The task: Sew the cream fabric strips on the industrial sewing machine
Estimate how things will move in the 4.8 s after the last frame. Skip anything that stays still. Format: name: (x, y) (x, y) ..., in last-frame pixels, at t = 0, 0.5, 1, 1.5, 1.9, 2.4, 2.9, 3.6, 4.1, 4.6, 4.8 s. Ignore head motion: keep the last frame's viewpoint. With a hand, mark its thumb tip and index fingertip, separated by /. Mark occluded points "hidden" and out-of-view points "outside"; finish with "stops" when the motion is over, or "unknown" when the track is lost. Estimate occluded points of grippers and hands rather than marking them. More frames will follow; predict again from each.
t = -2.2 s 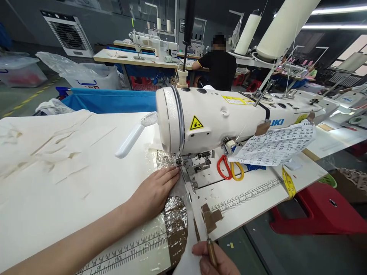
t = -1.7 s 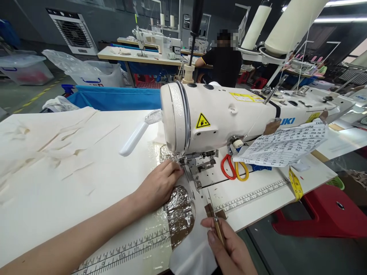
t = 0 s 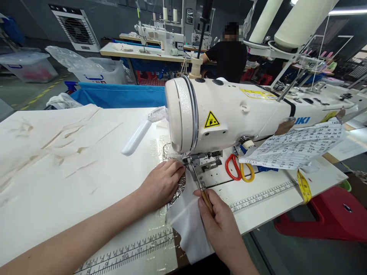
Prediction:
wooden-handled metal awl: (203, 192) (161, 221) (196, 188) (195, 184) (194, 183) (193, 181) (193, 181) (192, 179) (192, 180) (211, 230) (207, 231)
sheer white fabric piece: (188, 218) (162, 230) (182, 199) (181, 194) (180, 194) (181, 191) (181, 190) (180, 190) (182, 194) (191, 221) (190, 221)
left hand: (179, 176)/(187, 170) (185, 166)/(183, 173) (182, 163)/(182, 168) (182, 162)/(182, 167) (183, 163)/(183, 167) (181, 164)/(177, 169) (181, 164)/(175, 170) (179, 164)/(172, 170) (180, 166)/(184, 169) (183, 184)/(191, 173) (181, 187)/(190, 174)
right hand: (201, 200)/(193, 195) (174, 232)/(159, 215) (200, 196)/(195, 185) (199, 191)/(193, 181) (198, 191)/(193, 180) (197, 192)/(193, 181) (197, 192)/(192, 182) (195, 194)/(192, 181) (198, 194)/(195, 180) (215, 239)/(206, 222) (215, 239)/(203, 218)

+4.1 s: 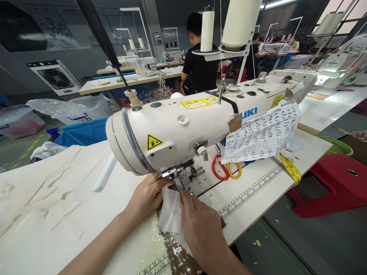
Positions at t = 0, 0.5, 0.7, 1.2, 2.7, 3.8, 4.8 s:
wooden-handled metal awl: (181, 194) (205, 242) (200, 244) (199, 235) (180, 209) (214, 230) (208, 239)
sheer white fabric piece: (171, 212) (184, 238) (182, 239) (184, 234) (172, 213) (164, 186) (154, 178)
left hand: (165, 184)/(170, 185) (170, 201)/(178, 187) (169, 205)/(177, 188) (172, 206)/(178, 188) (166, 200)/(172, 184) (175, 212)/(178, 192) (175, 211)/(176, 189)
right hand: (189, 206)/(183, 193) (210, 251)/(199, 235) (210, 252)/(195, 232) (208, 241)/(195, 228) (188, 219)/(179, 209) (210, 239)/(204, 228) (204, 240)/(197, 233)

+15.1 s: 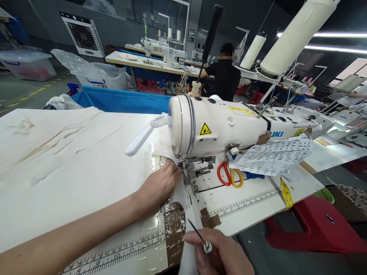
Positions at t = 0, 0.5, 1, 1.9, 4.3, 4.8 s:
wooden-handled metal awl: hidden (182, 228) (189, 187) (189, 186) hidden (203, 208)
sheer white fabric piece: (188, 218) (177, 197) (182, 206) (181, 206) (189, 236) (186, 227)
left hand: (175, 176)/(181, 174) (176, 172)/(178, 173) (179, 167)/(179, 171) (181, 167)/(176, 172) (176, 178)/(185, 178) (175, 179)/(185, 178)

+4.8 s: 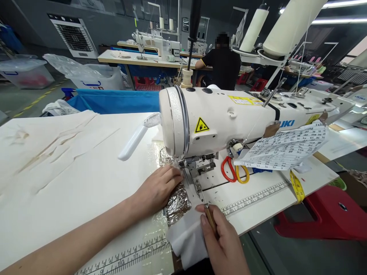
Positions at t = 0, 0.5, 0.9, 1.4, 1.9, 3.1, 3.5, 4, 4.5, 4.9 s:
wooden-handled metal awl: (207, 209) (201, 200) (198, 198) (154, 220) (194, 192) (191, 187) stops
sheer white fabric piece: (190, 231) (186, 223) (183, 221) (154, 235) (179, 201) (178, 197) stops
left hand: (176, 180)/(186, 178) (175, 181)/(187, 179) (174, 179)/(184, 173) (179, 172)/(178, 178) (178, 168)/(179, 173) (182, 169)/(178, 173) (183, 167)/(176, 173) (184, 168)/(175, 174) (181, 170)/(179, 170) (179, 168)/(175, 172)
right hand: (203, 216)/(196, 210) (198, 206)/(191, 203) (197, 204)/(189, 201) (167, 230)/(152, 215) (199, 199)/(194, 187) (194, 197)/(190, 184) (196, 197)/(189, 187) (196, 197)/(190, 186) stops

